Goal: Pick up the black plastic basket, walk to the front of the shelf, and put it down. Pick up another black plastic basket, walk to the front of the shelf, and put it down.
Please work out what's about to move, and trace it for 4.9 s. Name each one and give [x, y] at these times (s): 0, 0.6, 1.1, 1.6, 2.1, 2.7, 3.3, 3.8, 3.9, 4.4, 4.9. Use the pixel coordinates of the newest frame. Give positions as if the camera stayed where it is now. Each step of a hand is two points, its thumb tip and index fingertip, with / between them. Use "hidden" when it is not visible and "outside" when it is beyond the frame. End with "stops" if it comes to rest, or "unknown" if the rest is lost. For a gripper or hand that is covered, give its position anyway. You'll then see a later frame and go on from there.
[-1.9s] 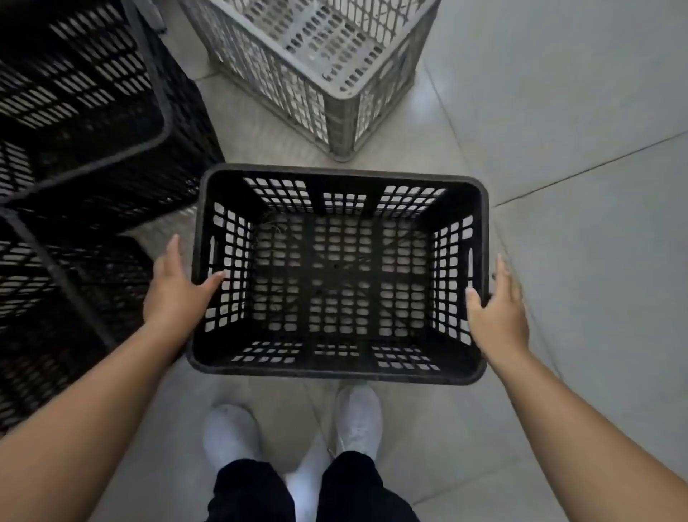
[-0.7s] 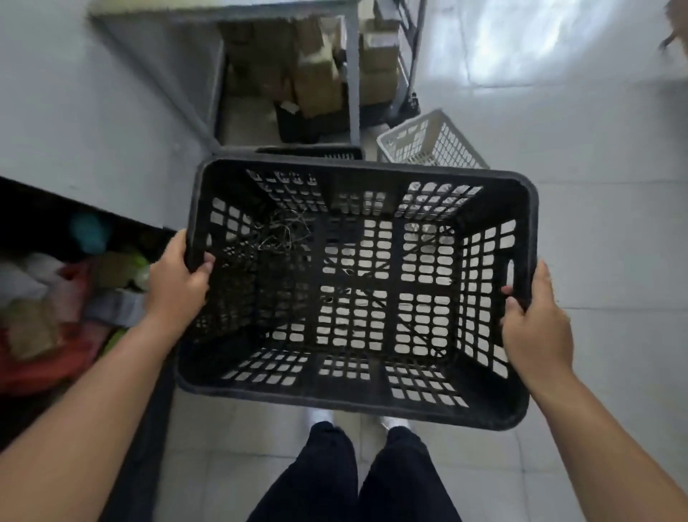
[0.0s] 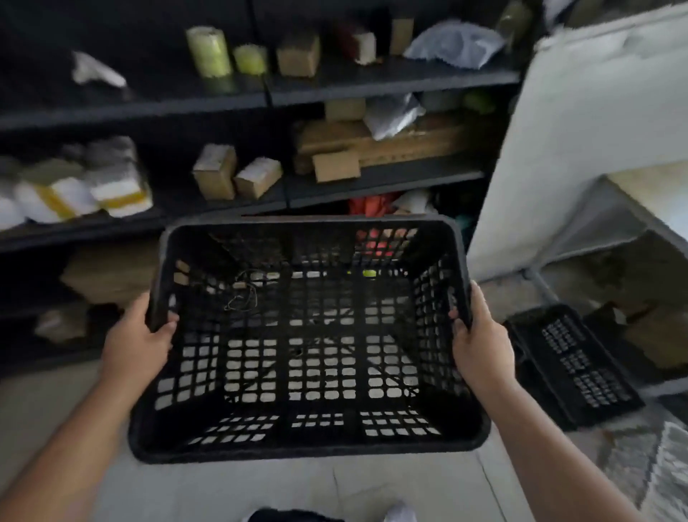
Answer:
black plastic basket: [314, 336] outside outside outside [16, 514] [18, 513] [4, 508] stops
left hand: [169, 322]/[165, 297] outside outside outside outside outside outside outside outside [75, 250]/[80, 199] [336, 207]/[349, 182]
right hand: [460, 318]/[478, 280] [31, 323]/[17, 283] outside outside outside outside outside outside outside [231, 318]/[276, 281] [459, 321]/[498, 314]

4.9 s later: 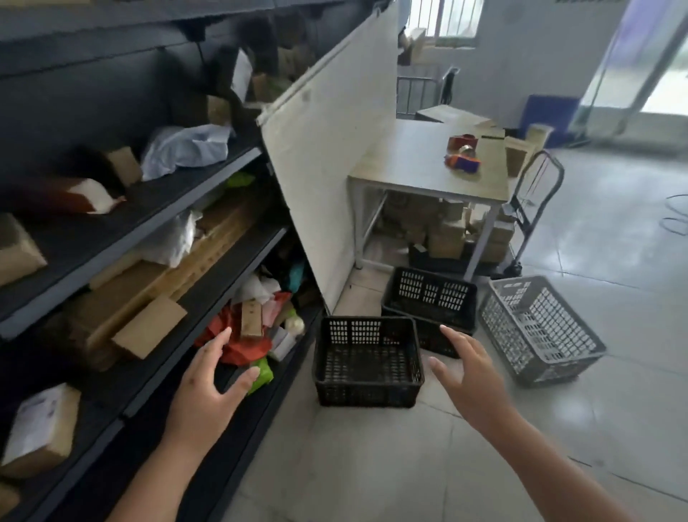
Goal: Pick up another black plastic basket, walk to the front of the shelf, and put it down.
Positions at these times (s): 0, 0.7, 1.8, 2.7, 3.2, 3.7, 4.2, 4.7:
black plastic basket: [368, 361] [368, 361] [366, 357] [325, 346] outside hidden hidden hidden
left hand: [251, 370]/[230, 330] [331, 298]/[318, 283] [317, 355]/[312, 337] [258, 415]/[226, 395] outside unknown
right hand: [431, 359]/[443, 327] [435, 299]/[446, 284] [417, 351]/[419, 336] [381, 291]/[369, 270] [278, 426]/[238, 409] outside unknown

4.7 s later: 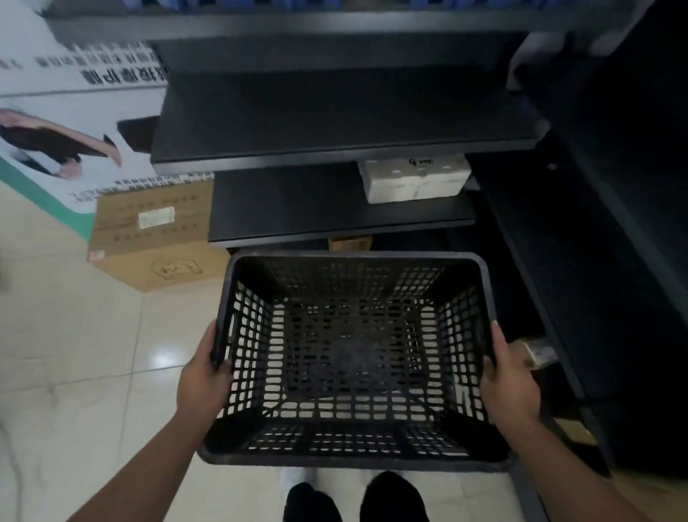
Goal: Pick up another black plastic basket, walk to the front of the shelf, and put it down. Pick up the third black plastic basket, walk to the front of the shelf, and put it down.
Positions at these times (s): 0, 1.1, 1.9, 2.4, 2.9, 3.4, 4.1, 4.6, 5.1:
black plastic basket: [355, 357] [357, 328] [360, 337] stops
left hand: [229, 359]/[223, 316] [275, 342]/[266, 313] [305, 311]/[284, 282] [452, 295]/[464, 234] unknown
right hand: [488, 359]/[499, 321] [443, 324]/[444, 295] [442, 307]/[460, 282] [619, 407]/[683, 373] unknown

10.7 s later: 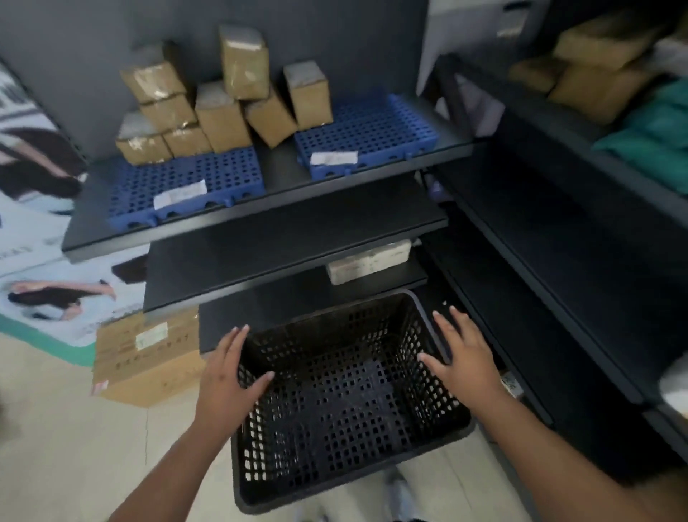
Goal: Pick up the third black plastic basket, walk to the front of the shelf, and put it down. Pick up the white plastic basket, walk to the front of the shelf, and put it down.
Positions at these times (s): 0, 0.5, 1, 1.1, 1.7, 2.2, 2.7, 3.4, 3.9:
left hand: [271, 375]/[244, 327] [408, 445]/[431, 385] unknown
right hand: [420, 355]/[438, 314] outside unknown

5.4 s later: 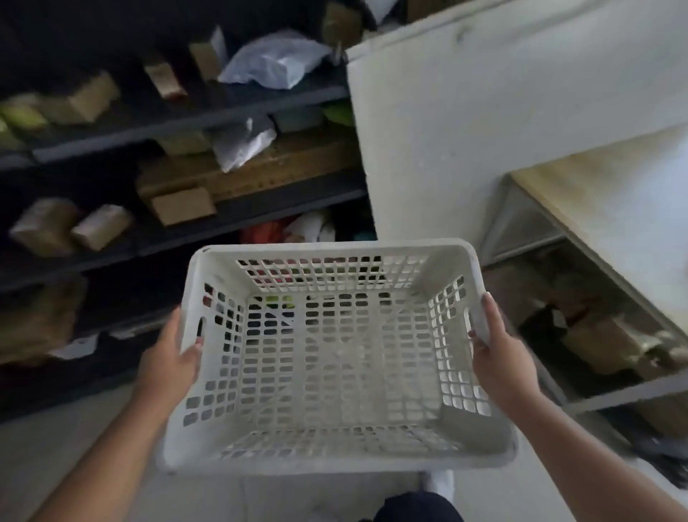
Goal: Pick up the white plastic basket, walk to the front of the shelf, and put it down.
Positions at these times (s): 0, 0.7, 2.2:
white plastic basket: [339, 355] outside outside
left hand: [199, 340]/[179, 307] outside unknown
right hand: [480, 341]/[489, 294] [13, 328]/outside outside

